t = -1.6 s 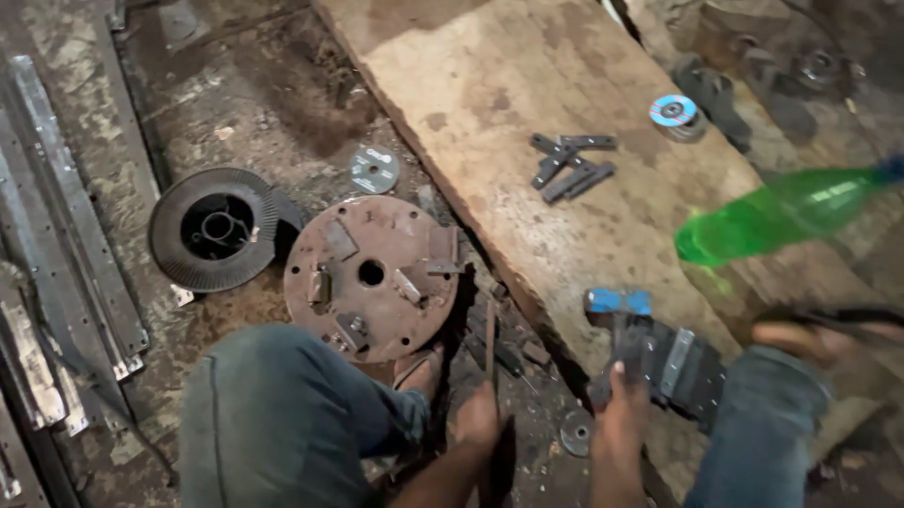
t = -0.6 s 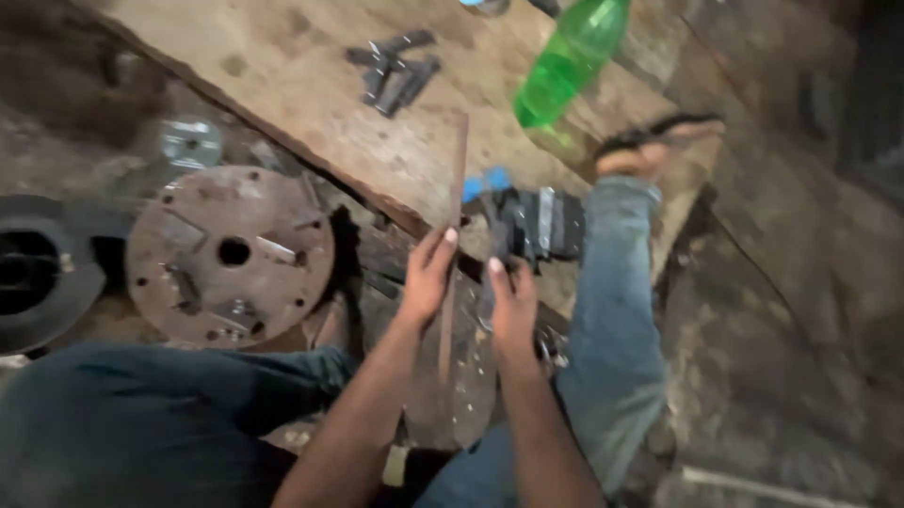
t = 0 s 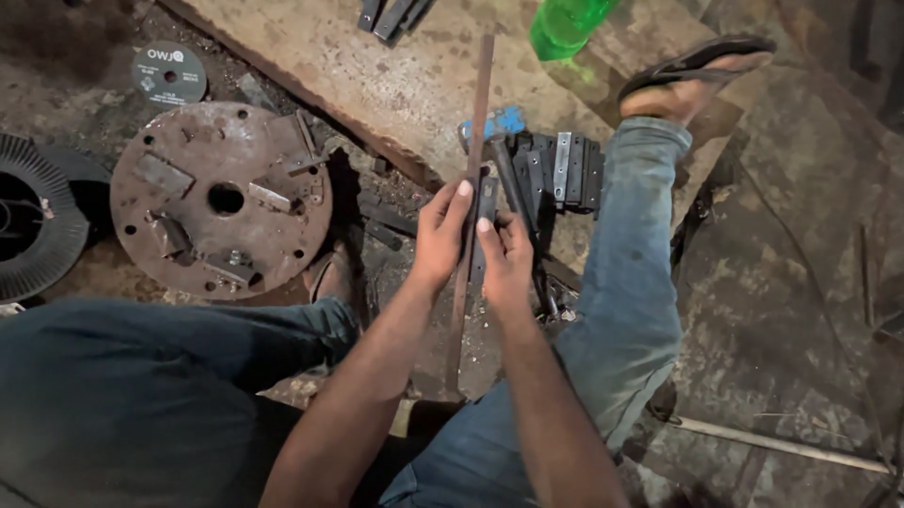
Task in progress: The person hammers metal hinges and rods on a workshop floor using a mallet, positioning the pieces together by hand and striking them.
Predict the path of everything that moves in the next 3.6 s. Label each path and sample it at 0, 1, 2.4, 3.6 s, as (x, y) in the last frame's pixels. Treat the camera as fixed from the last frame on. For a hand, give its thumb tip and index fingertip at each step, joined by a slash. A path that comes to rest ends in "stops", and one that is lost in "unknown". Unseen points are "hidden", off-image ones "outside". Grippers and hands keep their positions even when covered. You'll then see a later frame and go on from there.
flat metal hinge plate with holes: (484, 226) (487, 205) (491, 210) (478, 226)
left hand: (465, 190)/(480, 192) (461, 192)/(471, 182) (457, 191)/(476, 188) (447, 190)/(462, 181)
right hand: (485, 224)/(486, 218) (483, 221)/(484, 216) (490, 222)/(499, 198) (479, 221)/(486, 209)

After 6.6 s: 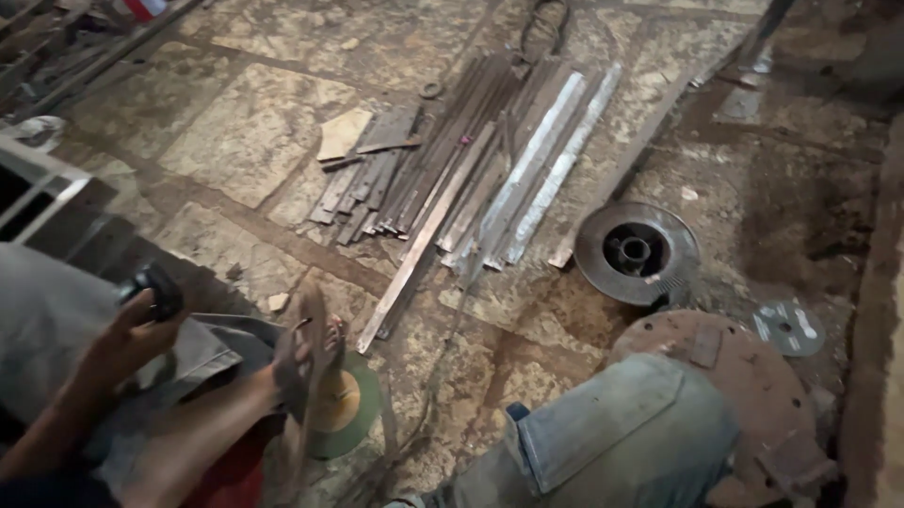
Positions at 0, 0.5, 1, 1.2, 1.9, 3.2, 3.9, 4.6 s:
left hand: (311, 294)/(321, 286) (293, 258)/(300, 256) (471, 387)/(474, 385) (628, 498)/(628, 502) outside outside outside outside

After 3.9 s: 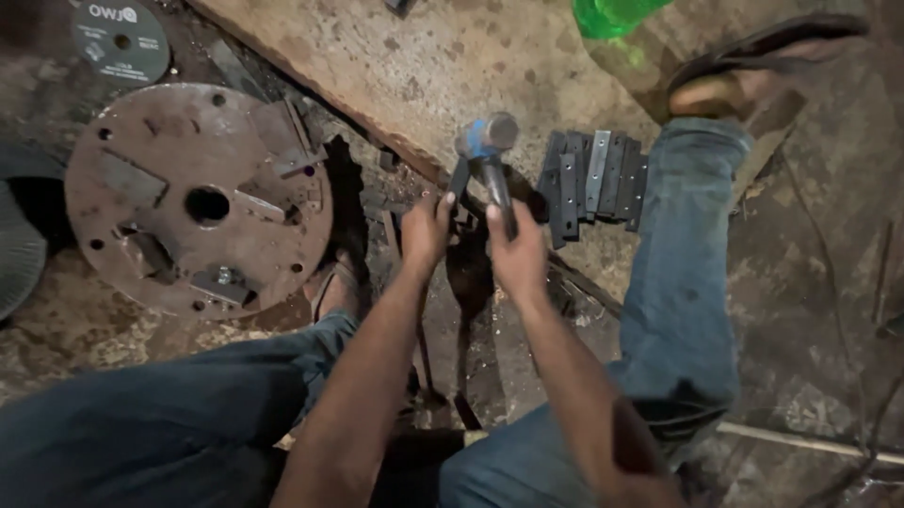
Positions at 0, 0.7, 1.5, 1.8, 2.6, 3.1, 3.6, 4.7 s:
long rusty metal bar: (412, 303) (412, 303) (412, 303) (412, 303) (411, 302) (409, 299) (430, 279) (538, 232)
flat metal hinge plate with holes: (458, 183) (446, 184) (444, 173) (453, 193) outside outside outside hidden
flat metal hinge plate with holes: hidden hidden hidden hidden hidden (571, 168) (570, 161) (535, 238)
blue-headed hammer: (496, 176) (535, 167) (548, 168) stops
left hand: (449, 193)/(443, 196) (438, 211)/(450, 224) (442, 194)/(466, 204) (429, 217)/(447, 239) (413, 255)/(396, 260) (410, 267)/(389, 268) (422, 241)/(409, 233) (528, 163)/(536, 152)
right hand: (488, 208)/(500, 198) (527, 195)/(551, 171) (481, 206)/(490, 188) (460, 227)/(464, 219) (541, 178)/(553, 156) (565, 180)/(593, 167) (566, 178)/(582, 174) (540, 236)/(538, 215)

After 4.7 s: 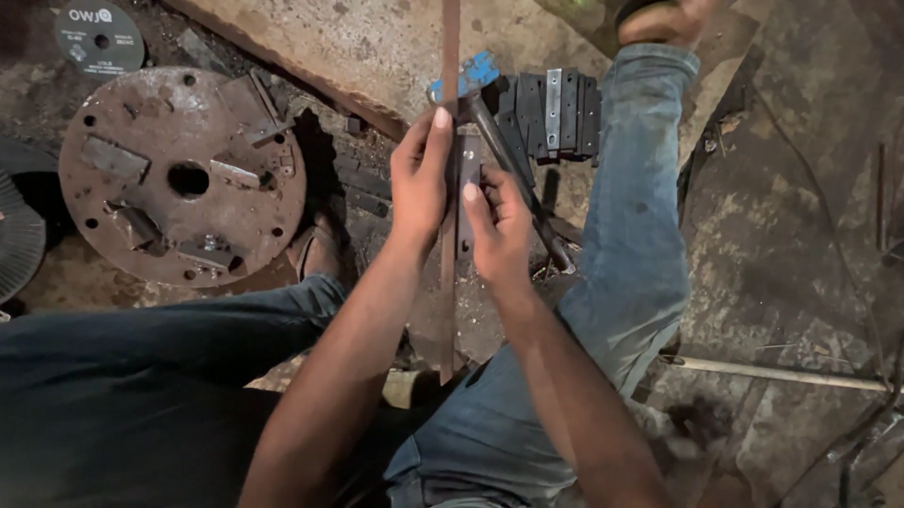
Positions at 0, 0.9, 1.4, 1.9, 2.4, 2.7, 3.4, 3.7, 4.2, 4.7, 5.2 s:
long rusty metal bar: (449, 176) (454, 181) (451, 178) (450, 180) (442, 177) (441, 178) (453, 175) (463, 170) (495, 176) (532, 186) (538, 191)
flat metal hinge plate with holes: (469, 195) (469, 195) (466, 194) (483, 196) (478, 199) (463, 202) (476, 202) (486, 197) (495, 192) (498, 200) (494, 210)
left hand: (441, 117)/(457, 111) (441, 120)/(457, 116) (438, 120)/(453, 111) (434, 117)/(449, 110) (426, 116)/(445, 107) (429, 120)/(446, 110) (445, 130)/(463, 120) (455, 134)/(469, 121) (466, 144)/(482, 139) (472, 151)/(483, 165) (470, 156)/(484, 157)
right hand: (469, 190)/(471, 173) (472, 191)/(470, 172) (468, 190)/(464, 175) (496, 182)/(477, 171) (483, 181)/(486, 159) (469, 188)/(476, 167) (482, 188)/(488, 166) (493, 188)/(500, 165) (501, 190)/(508, 167) (509, 193)/(512, 169) (506, 198)/(509, 175)

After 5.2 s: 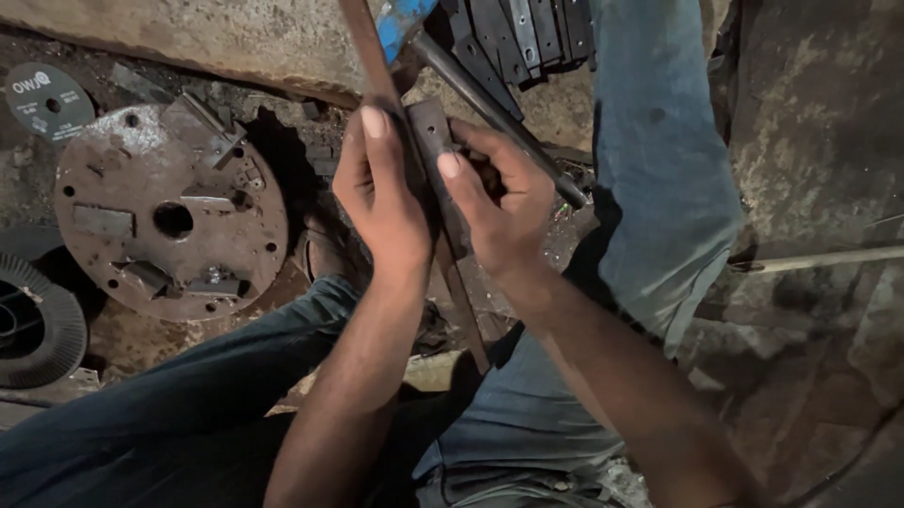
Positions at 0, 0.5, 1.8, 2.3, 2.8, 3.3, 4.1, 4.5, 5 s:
long rusty metal bar: (412, 169) (408, 167) (407, 165) (401, 163) (410, 155) (412, 157) (409, 158) (393, 159) (400, 205)
flat metal hinge plate with holes: (445, 175) (445, 173) (442, 174) (478, 164) (445, 170) (447, 170) (443, 170) (429, 168) (433, 139)
left hand: (372, 125)/(406, 112) (373, 124)/(413, 128) (371, 121)/(409, 115) (355, 106)/(399, 84) (370, 107)/(410, 93) (376, 108)/(413, 90) (370, 111)/(408, 96) (352, 107)/(392, 96) (381, 173)/(376, 167)
right hand: (448, 159)/(453, 122) (448, 158)/(450, 122) (443, 160)/(446, 125) (500, 122)/(457, 127) (449, 149)/(456, 94) (452, 150)/(456, 97) (449, 150)/(448, 104) (443, 166)/(440, 110) (433, 143)/(442, 111)

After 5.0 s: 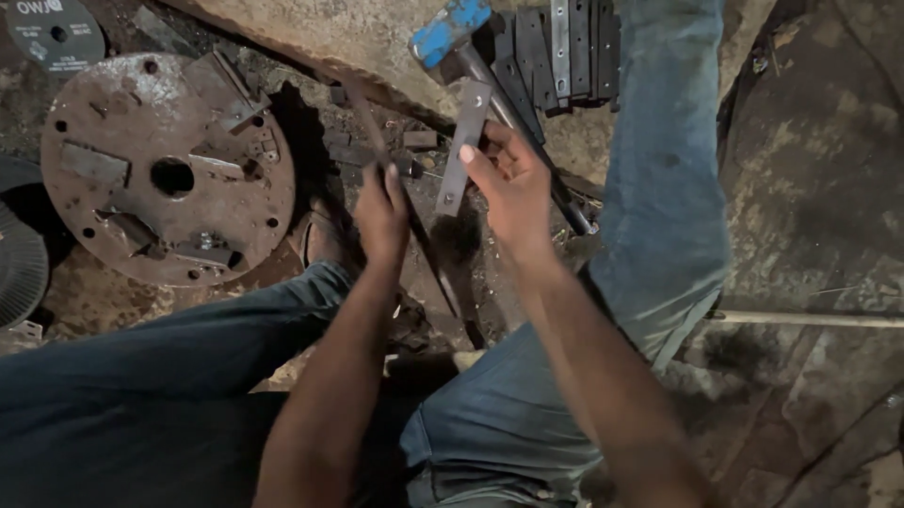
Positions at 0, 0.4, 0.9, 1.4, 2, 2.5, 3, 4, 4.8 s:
long rusty metal bar: (403, 205) (405, 231) stops
flat metal hinge plate with holes: (463, 148) (463, 150) (422, 129) (360, 73) (397, 73) (403, 61) (400, 80) (393, 70) (390, 81)
blue-headed hammer: (483, 79) (483, 79) (483, 79) (459, 90) (438, 86) (453, 61) (410, 83) (438, 78) (410, 92)
left hand: (392, 170)/(383, 164) (397, 191)/(381, 197) (403, 173)/(393, 148) (343, 98)/(334, 89) (384, 88)/(376, 79) (385, 91)/(375, 77) (393, 89)/(381, 81) (378, 91)/(374, 75) (381, 90)/(376, 75)
right hand: (466, 152)/(474, 125) (464, 151)/(475, 133) (436, 131)/(455, 110) (479, 139)/(497, 111) (441, 141)/(458, 157) (459, 120)/(469, 142) (423, 129)/(451, 145) (440, 134)/(461, 139) (418, 143)/(442, 144)

